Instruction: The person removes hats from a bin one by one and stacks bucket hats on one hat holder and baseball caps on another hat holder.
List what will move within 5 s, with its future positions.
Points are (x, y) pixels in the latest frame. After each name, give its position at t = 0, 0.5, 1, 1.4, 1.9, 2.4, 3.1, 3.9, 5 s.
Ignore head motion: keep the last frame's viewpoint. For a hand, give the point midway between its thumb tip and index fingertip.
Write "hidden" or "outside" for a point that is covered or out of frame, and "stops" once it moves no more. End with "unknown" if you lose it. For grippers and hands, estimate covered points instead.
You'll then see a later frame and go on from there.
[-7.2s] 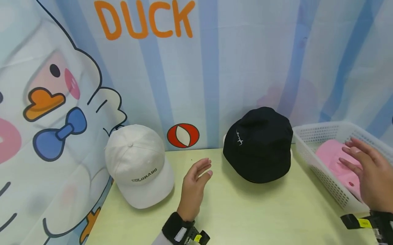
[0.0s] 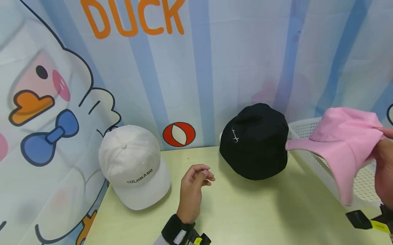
pink bucket hat: hidden (330, 151) (315, 160) (289, 174) (255, 187) (237, 187) (220, 187) (220, 194) (212, 189)
left hand: (207, 165) (207, 166) (209, 166) (216, 169) (213, 169) (202, 160) (200, 164) (195, 161) (187, 155)

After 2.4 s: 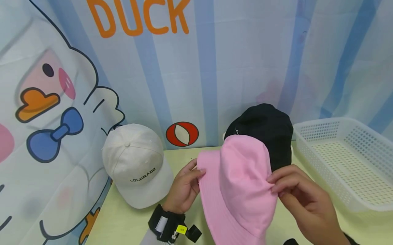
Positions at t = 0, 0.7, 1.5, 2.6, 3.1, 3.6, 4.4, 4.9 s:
pink bucket hat: (240, 188) (223, 188) (223, 194) (214, 190) (215, 188) (222, 184) (248, 170) (255, 152)
left hand: (205, 160) (203, 164) (198, 161) (190, 155) (190, 155) (194, 156) (199, 148) (204, 135)
right hand: (270, 185) (240, 200) (251, 165) (241, 184) (248, 187) (256, 180) unknown

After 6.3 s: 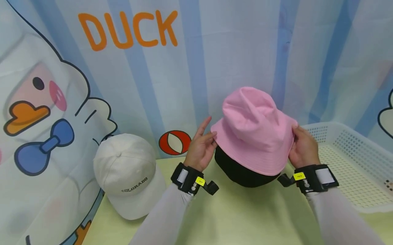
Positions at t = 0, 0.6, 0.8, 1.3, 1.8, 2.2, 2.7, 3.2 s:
pink bucket hat: (254, 131) (256, 134) (255, 137) (252, 142) (252, 146) (251, 147) (251, 148) hidden
left hand: (211, 124) (219, 135) (219, 137) (216, 141) (215, 143) stops
right hand: (286, 122) (283, 131) (282, 133) (275, 140) (273, 146) stops

